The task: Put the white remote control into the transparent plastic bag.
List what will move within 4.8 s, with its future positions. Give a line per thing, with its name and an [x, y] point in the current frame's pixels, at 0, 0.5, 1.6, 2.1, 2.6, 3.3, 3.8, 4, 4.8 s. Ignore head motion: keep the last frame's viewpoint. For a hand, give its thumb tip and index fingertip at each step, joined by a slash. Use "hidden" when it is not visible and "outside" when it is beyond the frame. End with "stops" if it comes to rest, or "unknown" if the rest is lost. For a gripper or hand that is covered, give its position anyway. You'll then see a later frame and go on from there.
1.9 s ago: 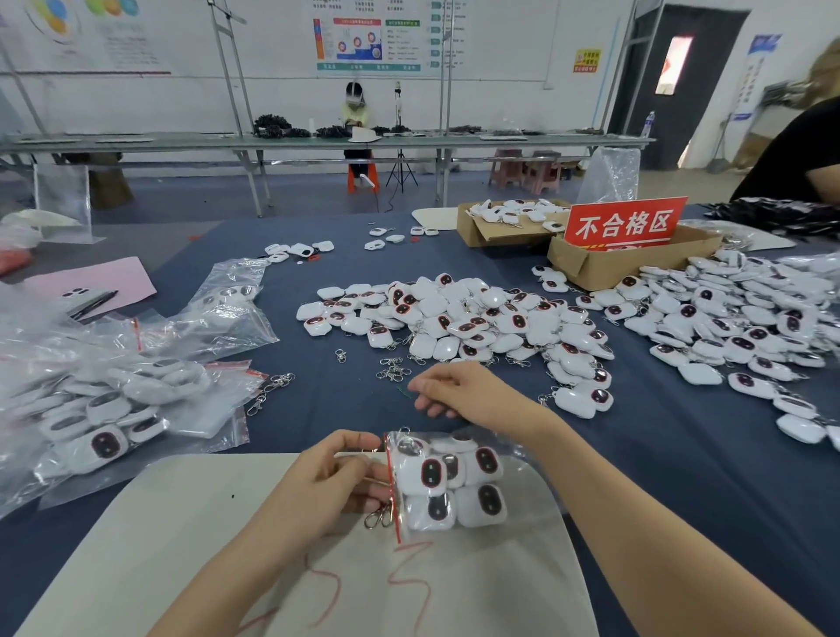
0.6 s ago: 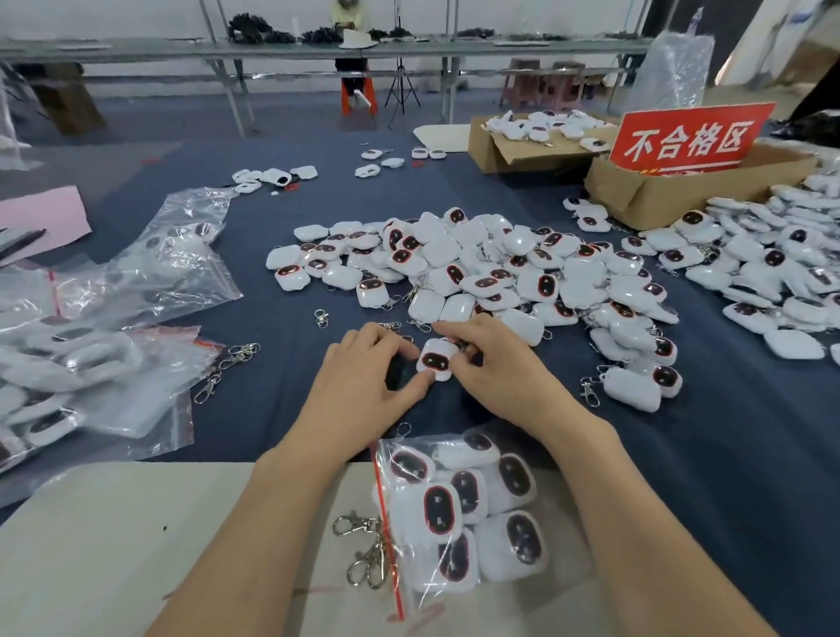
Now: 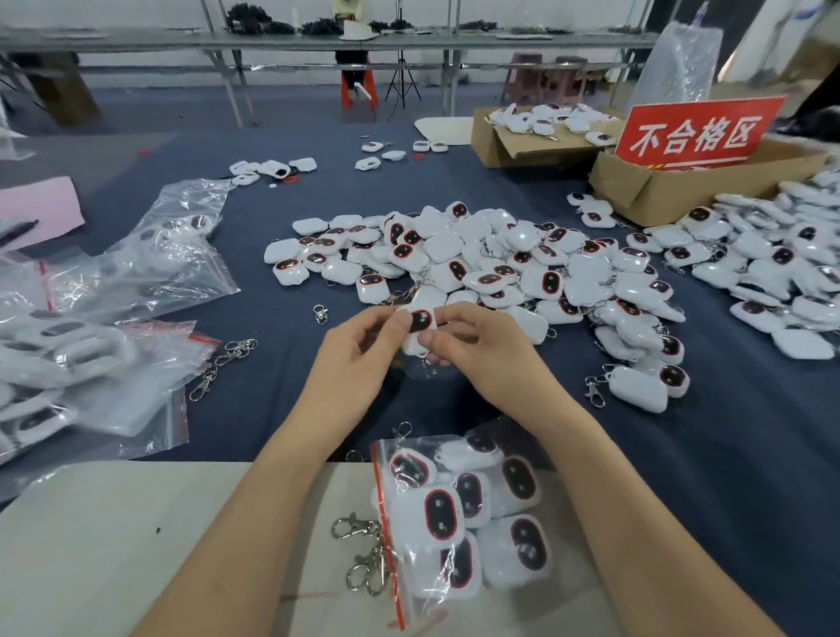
left hand: [404, 314]/[419, 310] [406, 325]/[427, 318] [413, 327]/[436, 314] [419, 338]/[433, 314] [420, 336]/[433, 307] [378, 302]/[409, 322] [410, 323]/[422, 315] [411, 325]/[424, 318] [418, 318]/[425, 314]
right hand: [417, 331]/[421, 322] [429, 320]/[418, 313] [430, 322]/[425, 324] [434, 322]/[423, 321] [431, 331]/[422, 319] [414, 335]/[412, 305] [440, 318]/[439, 315] [443, 319]/[443, 319] [432, 321]/[428, 308]

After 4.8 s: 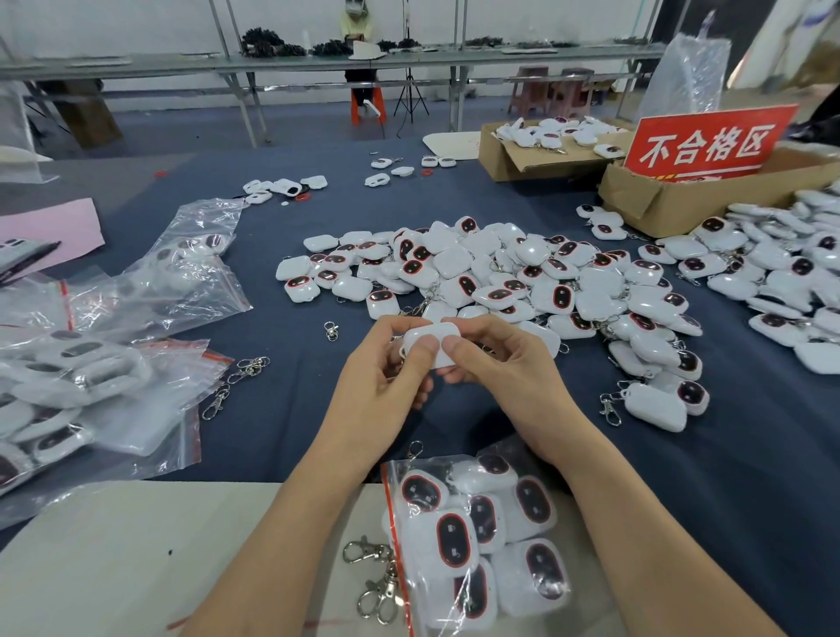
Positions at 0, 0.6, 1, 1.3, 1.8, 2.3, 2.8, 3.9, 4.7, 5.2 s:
white keychain remote control: [430, 344] [430, 346] [441, 337] [431, 347] [430, 350] [446, 332] [436, 341] [429, 334] [433, 347] [432, 344]
left hand: [428, 337]/[436, 333] [423, 334]/[439, 330] [418, 326]/[440, 320] [413, 342]/[438, 335] [411, 345]/[437, 342] [426, 341]/[436, 319] [424, 345]/[440, 325] [417, 340]/[432, 323] [426, 345]/[446, 336] [433, 348]/[440, 330]
right hand: [442, 340]/[438, 327] [443, 341]/[438, 333] [443, 342]/[447, 328] [437, 354]/[448, 346] [442, 358]/[450, 349] [471, 323]/[462, 313] [456, 333]/[446, 327] [445, 337]/[439, 326] [445, 346]/[443, 345] [449, 337]/[441, 338]

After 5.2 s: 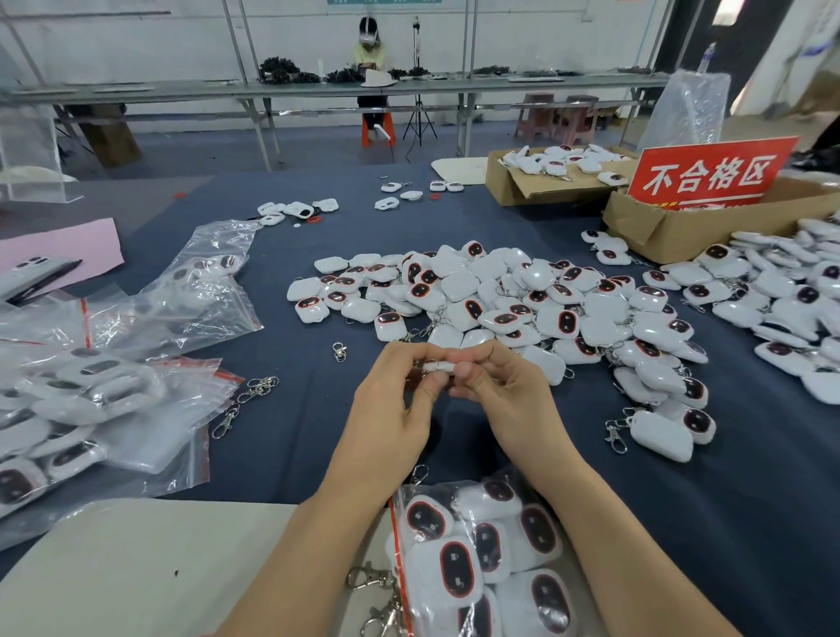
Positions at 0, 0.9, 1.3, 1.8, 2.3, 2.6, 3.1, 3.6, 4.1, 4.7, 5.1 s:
transparent zip bag with red seal: [482, 558] [482, 558] [506, 568] [516, 575] [531, 576] [494, 563] stops
white keychain remote control: [438, 368] [321, 496] [373, 554] [397, 587] [469, 596] [467, 604] stops
white keychain remote control: [445, 338] [445, 338] [445, 338] [445, 338] [445, 338] [445, 338] [445, 338] [445, 338] [435, 342] [436, 362] [435, 368]
left hand: [440, 372]/[447, 355] [297, 483]/[301, 492] [333, 549]/[347, 534] [352, 580]/[364, 572] [346, 584]/[431, 567] [333, 545]/[371, 543] [352, 446]/[378, 425] [435, 369]/[415, 334] [428, 344]/[432, 354] [428, 351]/[443, 351] [428, 358]/[440, 366]
right hand: [455, 361]/[447, 362] [435, 473]/[378, 497] [428, 494]/[393, 517] [440, 504]/[412, 549] [442, 506]/[395, 535] [518, 435]/[444, 439] [515, 389]/[495, 350] [498, 369]/[492, 338] [503, 355]/[489, 339] [446, 361]/[433, 359] [445, 362]/[431, 363]

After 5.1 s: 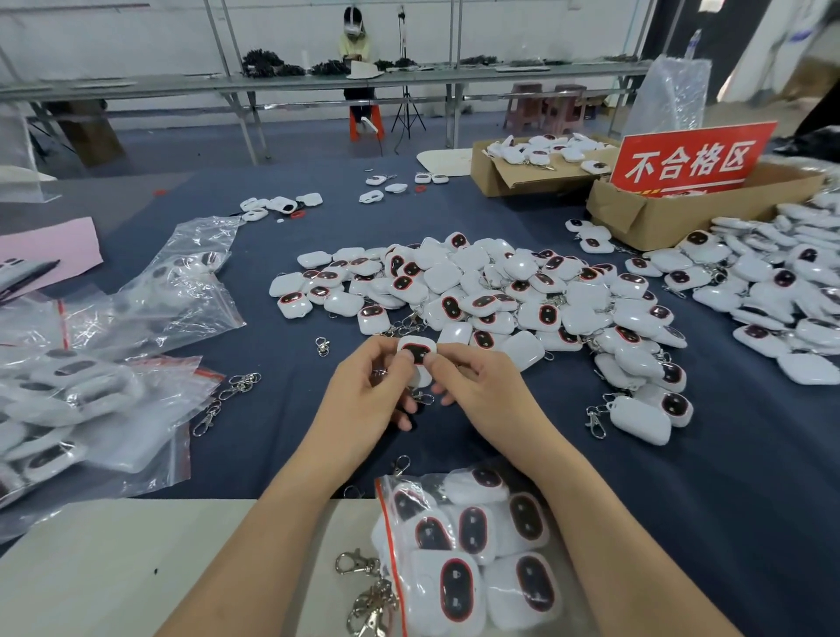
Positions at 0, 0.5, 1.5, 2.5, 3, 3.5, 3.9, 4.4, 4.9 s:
white keychain remote control: [416, 360] [415, 362] [416, 356] [437, 348] [428, 345] [425, 358] [430, 353] [429, 354] [420, 348]
left hand: [408, 350]/[421, 357] [411, 350]/[417, 356] [417, 368]/[430, 328] [409, 340]/[432, 333] [420, 346]/[433, 345] [418, 346]/[419, 356] [437, 362]/[435, 327] [411, 341]/[421, 347] [418, 348]/[417, 321]
right hand: [425, 353]/[410, 355] [425, 353]/[409, 358] [431, 349]/[414, 344] [428, 349]/[421, 329] [441, 342]/[433, 322] [435, 345]/[428, 327] [442, 336]/[430, 331] [433, 356]/[424, 343] [434, 359]/[431, 340]

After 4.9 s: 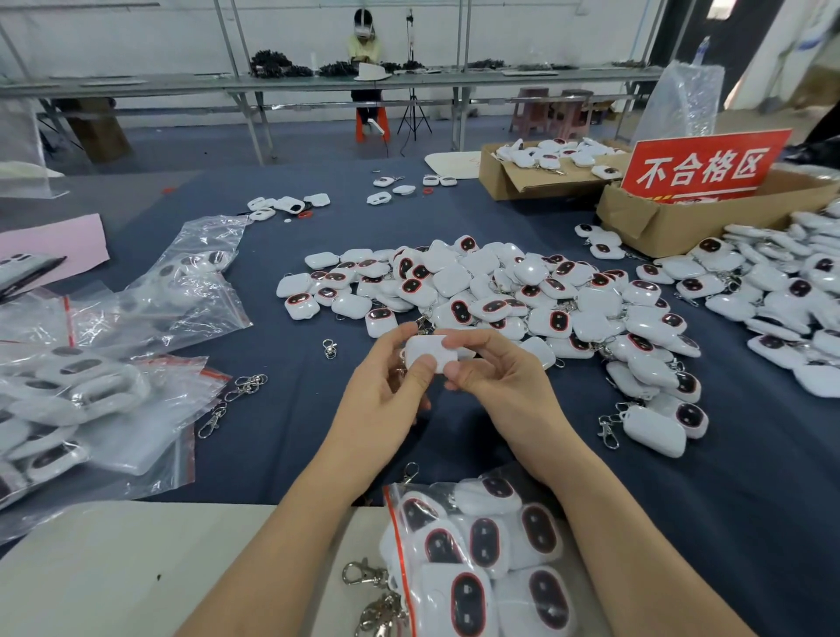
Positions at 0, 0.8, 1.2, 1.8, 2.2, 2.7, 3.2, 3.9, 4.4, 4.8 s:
white keychain remote control: [432, 353] [435, 361] [435, 352] [424, 354] [419, 351] [442, 357] [440, 362] [435, 354] [427, 361] [386, 335]
left hand: [429, 353]/[428, 325] [437, 360]/[435, 362] [438, 356]/[451, 330] [428, 350]/[434, 343] [412, 344]/[420, 317] [432, 343]/[454, 345] [426, 342]/[451, 353] [413, 345]/[419, 375] [393, 337]/[404, 396] [345, 329]/[382, 361]
right hand: [445, 364]/[442, 345] [449, 363]/[451, 359] [441, 366]/[444, 361] [440, 371]/[441, 365] [436, 368]/[441, 354] [436, 365]/[441, 353] [438, 373]/[446, 368] [459, 347]/[448, 370] [451, 340]/[439, 377] [454, 326]/[437, 363]

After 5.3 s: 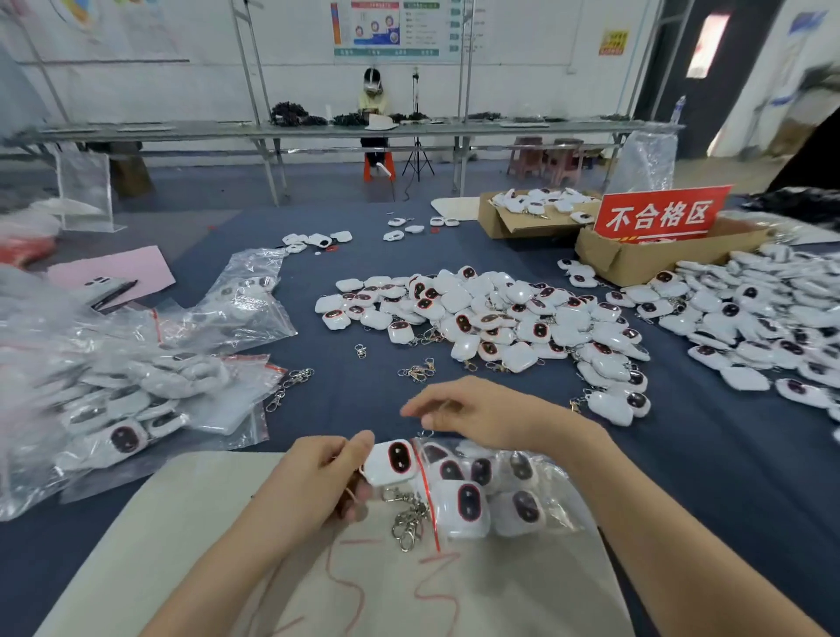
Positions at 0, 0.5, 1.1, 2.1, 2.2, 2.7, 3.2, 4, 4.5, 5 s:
white keychain remote control: [390, 462] [412, 463] [400, 468] [461, 466] [456, 467] [450, 466] stops
white keychain remote control: [465, 347] [465, 347] [465, 347] [465, 347] [465, 347] [465, 347] [465, 347] [465, 347] [452, 359] [442, 364]
left hand: [368, 430]/[357, 481] [389, 441]/[384, 488] [377, 442]/[370, 484] [421, 465]/[425, 493] [426, 463]/[424, 471] [367, 424]/[388, 423] [389, 374]/[403, 371] [393, 363]/[408, 361] [445, 354]/[451, 353] [442, 363]/[442, 341]
right hand: [423, 418]/[400, 415] [429, 430]/[408, 422] [427, 437]/[407, 447] [436, 438]/[425, 446] [435, 439]/[422, 447] [472, 359]/[455, 345] [474, 366]/[471, 345] [487, 341]/[481, 335] [462, 336]/[444, 333] [447, 356]/[435, 346]

